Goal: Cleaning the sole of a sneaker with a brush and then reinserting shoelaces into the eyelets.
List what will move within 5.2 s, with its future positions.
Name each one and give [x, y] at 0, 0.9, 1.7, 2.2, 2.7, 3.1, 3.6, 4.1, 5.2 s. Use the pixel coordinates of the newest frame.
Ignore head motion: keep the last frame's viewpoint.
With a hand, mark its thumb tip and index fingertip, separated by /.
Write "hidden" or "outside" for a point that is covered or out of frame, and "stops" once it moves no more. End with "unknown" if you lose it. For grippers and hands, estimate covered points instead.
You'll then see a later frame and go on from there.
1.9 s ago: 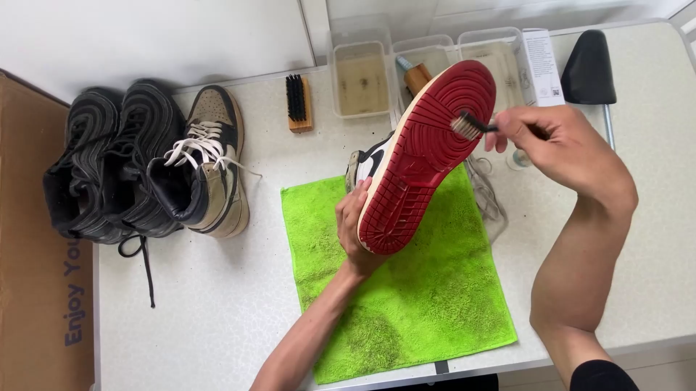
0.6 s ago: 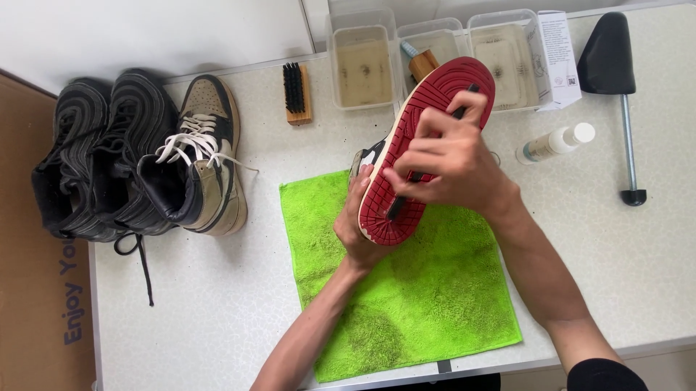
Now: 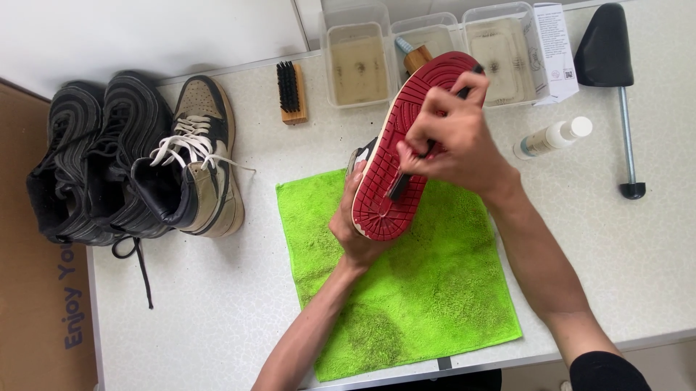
thin black long-handled brush: [434, 136] [416, 159] [414, 160] [438, 127] [401, 169] [431, 139] [430, 138] [401, 174] [446, 121]
right hand: [401, 143]/[422, 153] [385, 169]/[409, 181] [384, 168]/[406, 177] [417, 128]/[429, 137] [374, 180]/[395, 187] [403, 136]/[430, 153] [405, 136]/[432, 155] [373, 174]/[393, 195] [429, 115]/[447, 139]

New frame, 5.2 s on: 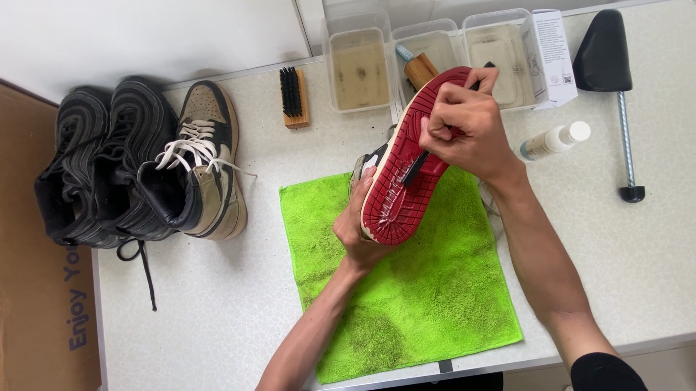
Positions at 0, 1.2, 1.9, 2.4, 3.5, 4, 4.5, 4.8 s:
red-soled sneaker: [418, 155] [414, 152] [415, 152] [416, 151] [431, 235] [425, 234] [427, 229] [429, 222]
thin black long-handled brush: [445, 126] [417, 163] [450, 141] [446, 154] [423, 94] [396, 85] [404, 83] [412, 110]
left hand: [410, 214]/[361, 184] [407, 213]/[359, 180] [407, 215]/[359, 180] [408, 212]/[358, 176] [397, 270]/[354, 186] [338, 239]/[373, 199] [337, 230]/[368, 191] [337, 218]/[370, 186]
right hand: [428, 120]/[446, 143] [391, 170]/[416, 185] [427, 132]/[438, 159] [426, 145]/[445, 172] [429, 89]/[409, 87] [386, 75]/[393, 63] [415, 100]/[402, 68] [420, 117]/[404, 96]

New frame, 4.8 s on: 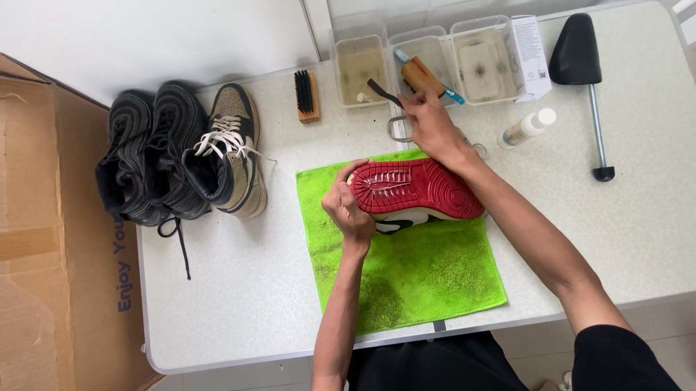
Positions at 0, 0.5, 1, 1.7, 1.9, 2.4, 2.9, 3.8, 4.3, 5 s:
thin black long-handled brush: [405, 105] [422, 189] [424, 191] [418, 198] [424, 193] [432, 194] [433, 191] [434, 190] [429, 181] [430, 179]
right hand: [412, 111]/[397, 93] [415, 190]/[403, 180] [425, 186]/[401, 181] [406, 199]/[392, 194] [400, 191]/[396, 184] [382, 192]/[394, 201] [376, 190]/[394, 199] [381, 198]/[400, 203] stops

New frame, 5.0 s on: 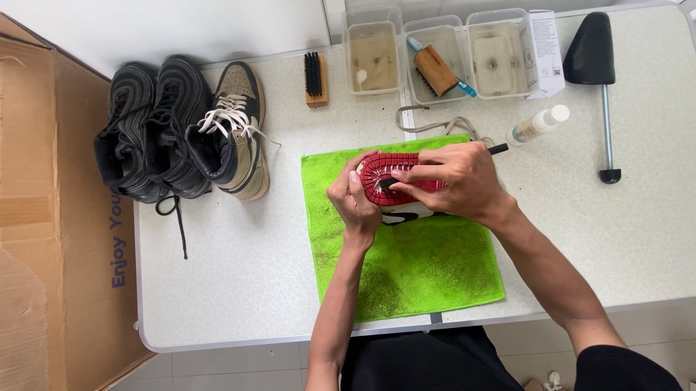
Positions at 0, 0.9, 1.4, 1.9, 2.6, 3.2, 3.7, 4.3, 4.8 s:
right hand: [394, 183]/[410, 186] [399, 179]/[413, 183] [401, 185]/[415, 187] [403, 183]/[417, 186] [406, 180]/[419, 184] [406, 188]/[419, 190] [406, 186]/[419, 190] [413, 180]/[424, 181] [409, 183]/[423, 187]

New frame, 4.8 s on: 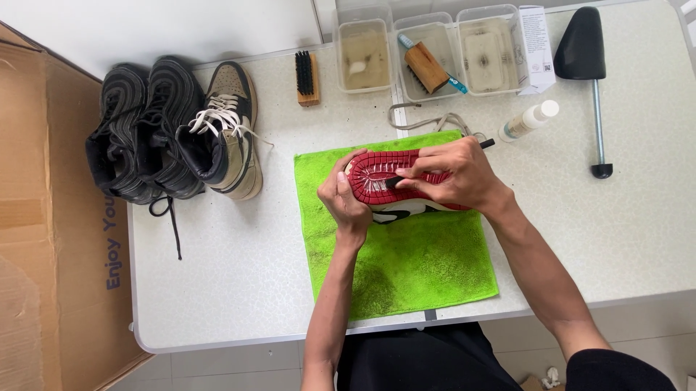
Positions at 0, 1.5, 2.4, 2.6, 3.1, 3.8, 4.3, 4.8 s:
thin black long-handled brush: [439, 163] [452, 163] [449, 165] [444, 161] [446, 163] [429, 162] [424, 162] [405, 68]
right hand: [399, 181]/[413, 184] [410, 177]/[422, 182] [409, 188]/[424, 190] [404, 179]/[418, 183] [405, 179]/[416, 182] [381, 178]/[397, 181] [385, 185]/[396, 186] [400, 72]/[380, 48]

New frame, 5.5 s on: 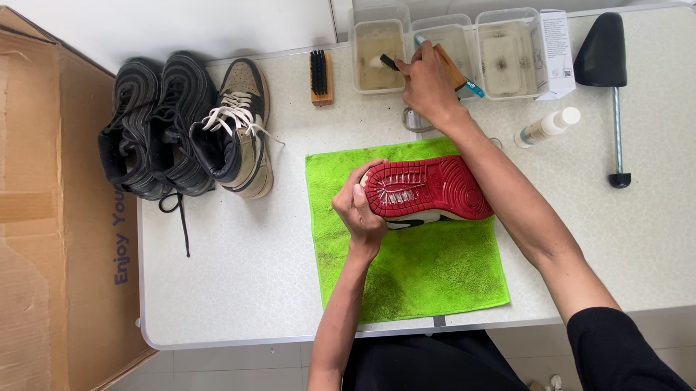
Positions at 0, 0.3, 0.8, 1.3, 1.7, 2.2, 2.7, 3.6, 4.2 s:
thin black long-handled brush: [419, 76] [420, 76] [419, 77] [426, 64] [432, 91] [453, 165] [444, 165] [450, 163] [441, 167]
right hand: [409, 80]/[399, 57] [410, 81]/[398, 59] [408, 81]/[398, 60] [430, 64]/[417, 42] [434, 99]/[407, 75] [410, 169]/[409, 166] [397, 179]/[405, 181] [403, 176]/[411, 177] [394, 180]/[402, 182]

